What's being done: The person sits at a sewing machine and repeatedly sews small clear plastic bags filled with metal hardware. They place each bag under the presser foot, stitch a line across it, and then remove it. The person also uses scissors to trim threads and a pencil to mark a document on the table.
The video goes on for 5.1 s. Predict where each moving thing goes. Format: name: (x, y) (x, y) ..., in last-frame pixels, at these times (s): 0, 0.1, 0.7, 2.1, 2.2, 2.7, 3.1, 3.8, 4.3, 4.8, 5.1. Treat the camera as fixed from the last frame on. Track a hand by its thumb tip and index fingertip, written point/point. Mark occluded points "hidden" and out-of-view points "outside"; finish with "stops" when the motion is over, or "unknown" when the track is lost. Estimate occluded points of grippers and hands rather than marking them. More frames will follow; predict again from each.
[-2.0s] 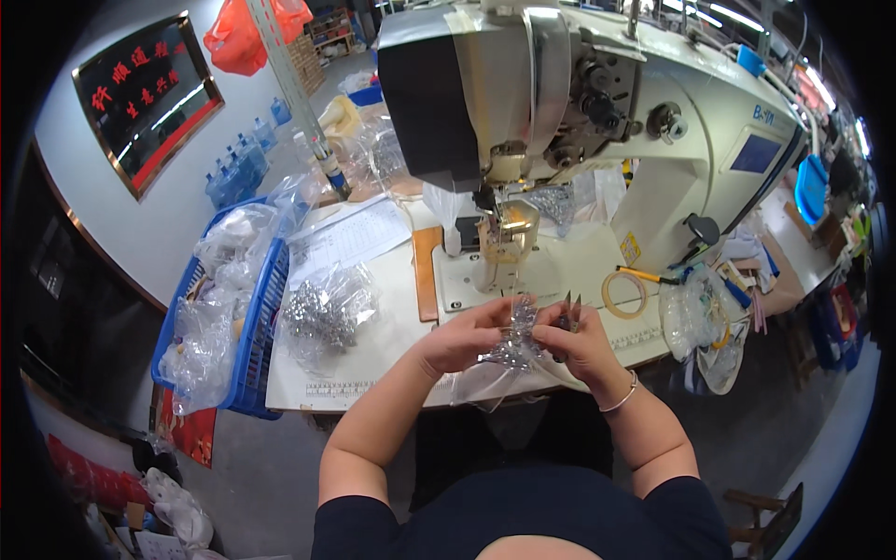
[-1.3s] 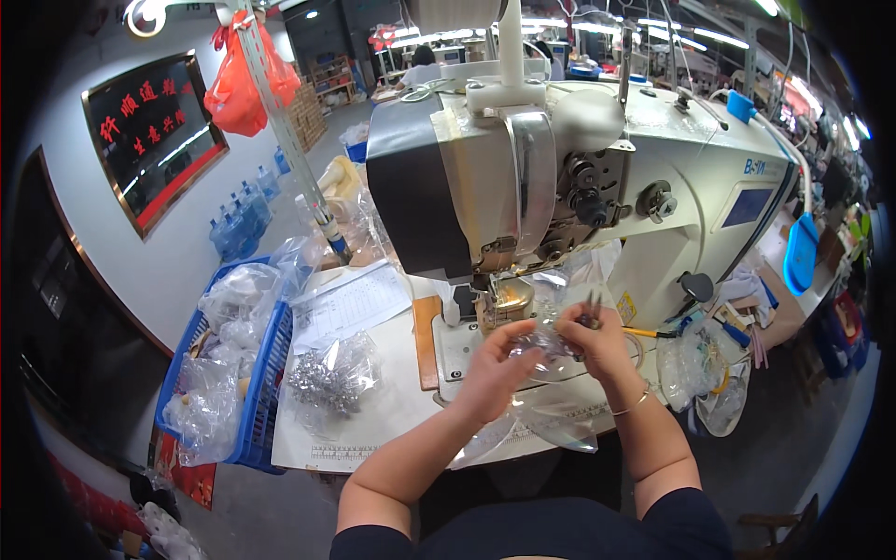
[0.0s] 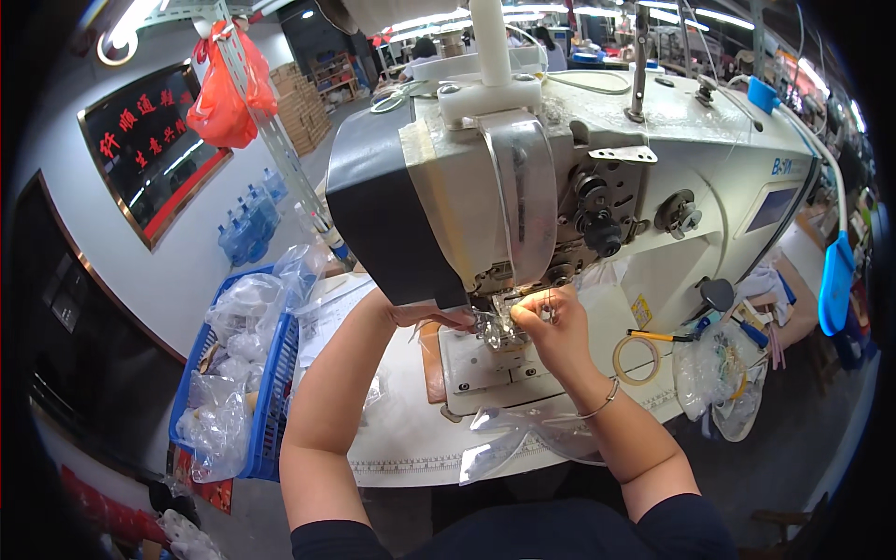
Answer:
clear plastic piece with silver ornament: (497, 330) (496, 331) (496, 331) (515, 414) (517, 415) (510, 411) (502, 413) (511, 429) (502, 437) (507, 435) (508, 443)
thread snips: (549, 311) (549, 311) (548, 307) (576, 394) (577, 392) hidden hidden (544, 401) (532, 413) hidden hidden
left hand: (469, 305)/(482, 232) (470, 305)/(481, 232) (468, 320)/(479, 277) (491, 424)/(506, 387) (495, 424)/(509, 387) (493, 420)/(504, 389) (479, 416)/(497, 389) (515, 467)/(507, 431) (499, 445)/(497, 428) (486, 445)/(487, 442) (493, 454)/(495, 449)
right hand: (517, 313)/(522, 318) (518, 313)/(522, 318) (518, 307)/(523, 313) (539, 398)/(540, 390) (544, 395)/(546, 384) (534, 405)/(532, 390) (528, 396)/(523, 386) (519, 400)/(513, 400) (513, 407)/(503, 407) (545, 429)/(544, 403) (537, 441)/(527, 428)

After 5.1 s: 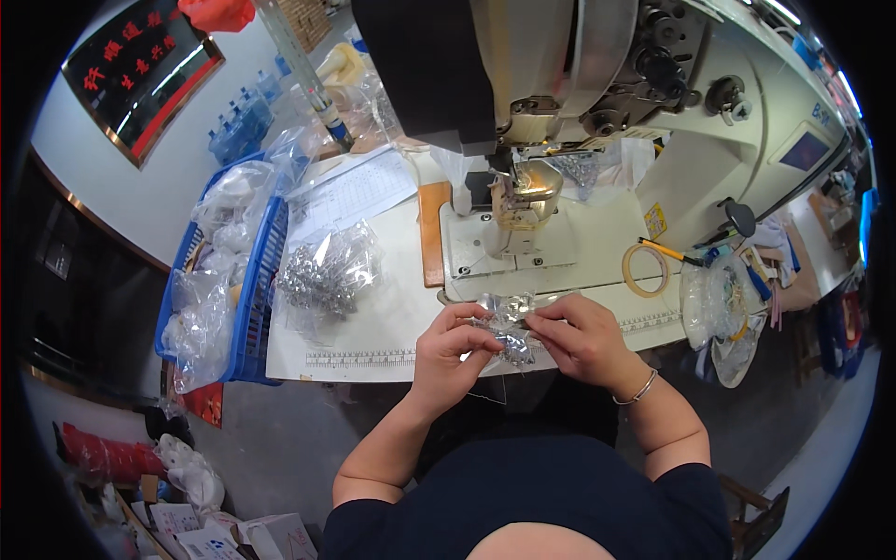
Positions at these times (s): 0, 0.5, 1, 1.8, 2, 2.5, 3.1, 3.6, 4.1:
clear plastic piece with silver ornament: (511, 336) (513, 340) (512, 342) (484, 316) (487, 329) (450, 313) (303, 274) hidden hidden
thread snips: hidden hidden hidden (551, 317) (548, 311) (551, 272) (579, 286) (620, 289) (613, 297)
plain clear plastic cutouts: (532, 345) (532, 345) (532, 345) (532, 345) (532, 345) (532, 345) (532, 345) (532, 345) (553, 331)
left hand: (493, 348)/(497, 342) (491, 348)/(496, 347) (492, 351)/(498, 347) (469, 324)/(460, 284) (461, 326)/(479, 296) (422, 319)/(413, 290) (285, 285)/(292, 272) (300, 277)/(326, 284) (502, 328)/(499, 308)
right hand: (543, 337)/(534, 320) (533, 340)/(524, 324) (535, 340)/(526, 325) (525, 333)/(526, 311) (529, 331)/(528, 318) (526, 295)/(524, 285) (556, 289)/(553, 281) (606, 290)/(611, 277) (610, 301)/(613, 282)

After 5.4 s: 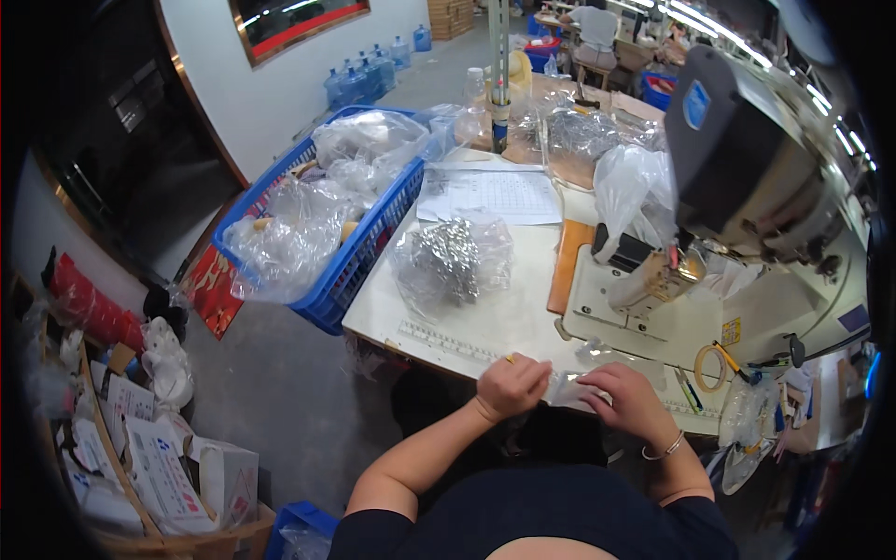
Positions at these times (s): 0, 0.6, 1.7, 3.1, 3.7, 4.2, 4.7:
bundle of clear plastic pieces with silver ornaments: (451, 258) (451, 258) (451, 258) (451, 258) (462, 283) (500, 169) (479, 227)
long translucent tie strip: hidden (560, 195) (366, 233) (433, 283) (446, 311) (498, 155) (483, 242)
plain clear plastic cutouts: (577, 384) hidden (625, 361) stops
left hand: (545, 371)/(548, 366) (402, 374)/(405, 365) (363, 118)/(403, 117) (430, 228)/(427, 243) (455, 271)/(466, 282) (491, 162)/(500, 175) (456, 263)/(465, 274)
right hand: (589, 395)/(588, 379) (568, 211)/(572, 212) (580, 395)/(575, 385) (486, 329)/(471, 332) (484, 317)/(474, 311) (553, 203)/(539, 198) (510, 260)/(506, 252)

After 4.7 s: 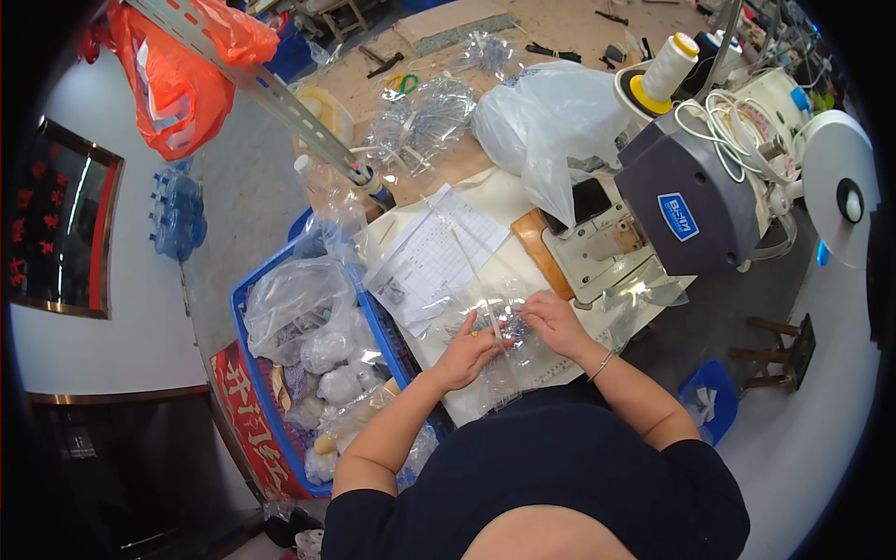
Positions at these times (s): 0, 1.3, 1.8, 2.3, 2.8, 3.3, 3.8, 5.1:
bundle of clear plastic pieces with silver ornaments: (500, 330) (492, 338) (486, 348) (480, 342) (480, 342) (480, 342) (468, 337) (473, 354)
long translucent tie strip: (493, 316) (503, 313) (492, 311) (484, 327) (494, 320) (487, 337) (472, 333) (456, 309)
left hand: (494, 348)/(504, 346) (497, 327)/(492, 316) (479, 326)/(480, 311) (445, 341)/(445, 338) (469, 312)/(470, 317) (449, 330)/(450, 332) (442, 358)/(448, 353) (457, 341)/(459, 339)
right hand: (526, 314)/(515, 309) (502, 295)/(495, 312) (492, 322)/(496, 316) (536, 308)/(531, 303) (519, 255)/(504, 276) (533, 276)/(525, 294) (490, 296)/(490, 312) (472, 333)/(462, 322)

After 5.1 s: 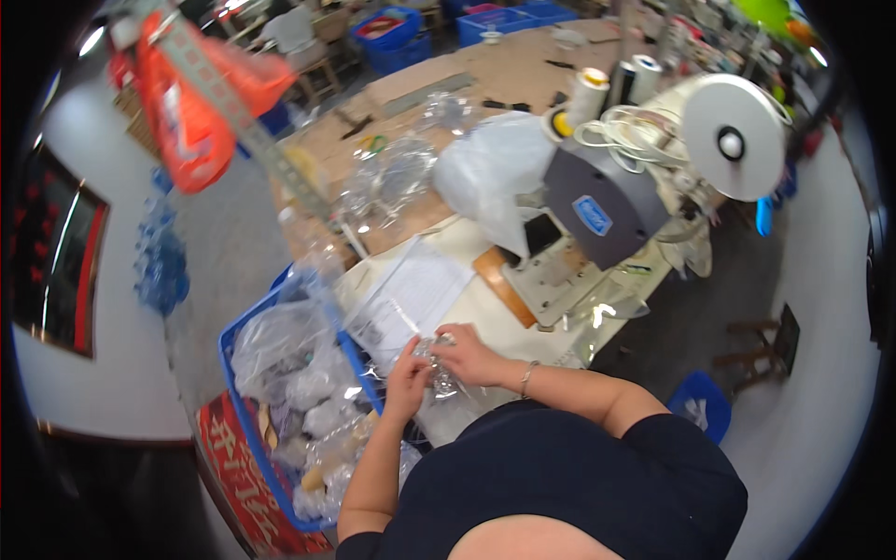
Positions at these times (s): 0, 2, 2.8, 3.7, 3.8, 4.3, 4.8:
bundle of clear plastic pieces with silver ornaments: (442, 372) (433, 348) (436, 355) (430, 376) (434, 377) (429, 378) (427, 381)
thread snips: hidden (410, 261) (448, 246) stops
long translucent tie strip: (427, 340) (443, 334) (456, 336) (423, 358) (428, 365) (430, 360) (431, 371)
left hand: (430, 369)/(432, 367) (454, 353)/(450, 352) (446, 357)/(444, 356) (418, 358)/(416, 350) (427, 366)/(425, 359) (429, 365)/(432, 357) (426, 381)/(422, 378)
right hand: (444, 361)/(433, 351) (417, 264)/(425, 262) (461, 316)/(465, 315) (428, 361)/(429, 364) (427, 358)/(428, 364) (437, 364)/(431, 363) (436, 366)/(439, 362)

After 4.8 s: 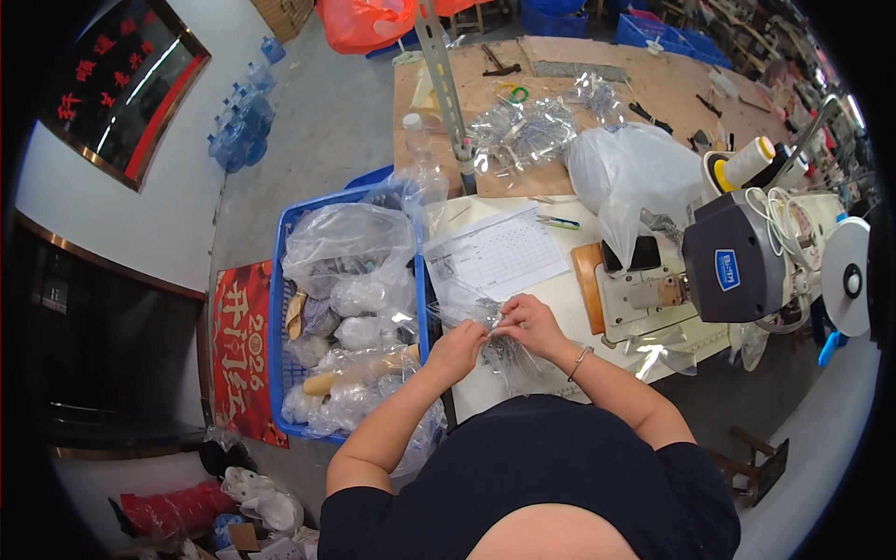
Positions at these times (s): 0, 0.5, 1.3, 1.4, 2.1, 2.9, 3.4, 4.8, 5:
bundle of clear plastic pieces with silver ornaments: (497, 342) (499, 344) (497, 336) (499, 336) (501, 334) (498, 337) (503, 335) (514, 334) (514, 334)
long translucent tie strip: (494, 332) (491, 331) (493, 330) (492, 329) (495, 326) (497, 328) (502, 331) (514, 334) (514, 334)
roll of tan tape: hidden hidden hidden hidden hidden hidden hidden (622, 348) (603, 346)
left hand: (485, 340)/(482, 335) (480, 327)/(484, 333) (493, 335)/(483, 329) (493, 335)/(484, 329) (484, 333)/(482, 325) (491, 343)/(486, 333) (490, 342)/(489, 338) (603, 372)/(594, 334) (588, 367)/(576, 329)
right hand: (501, 330)/(507, 327) (506, 343)/(506, 339) (503, 336)/(500, 333) (503, 336)/(500, 333) (498, 332)/(497, 328) (504, 323)/(504, 319) (507, 321)/(508, 317) (649, 355)/(639, 345) (627, 352)/(612, 343)

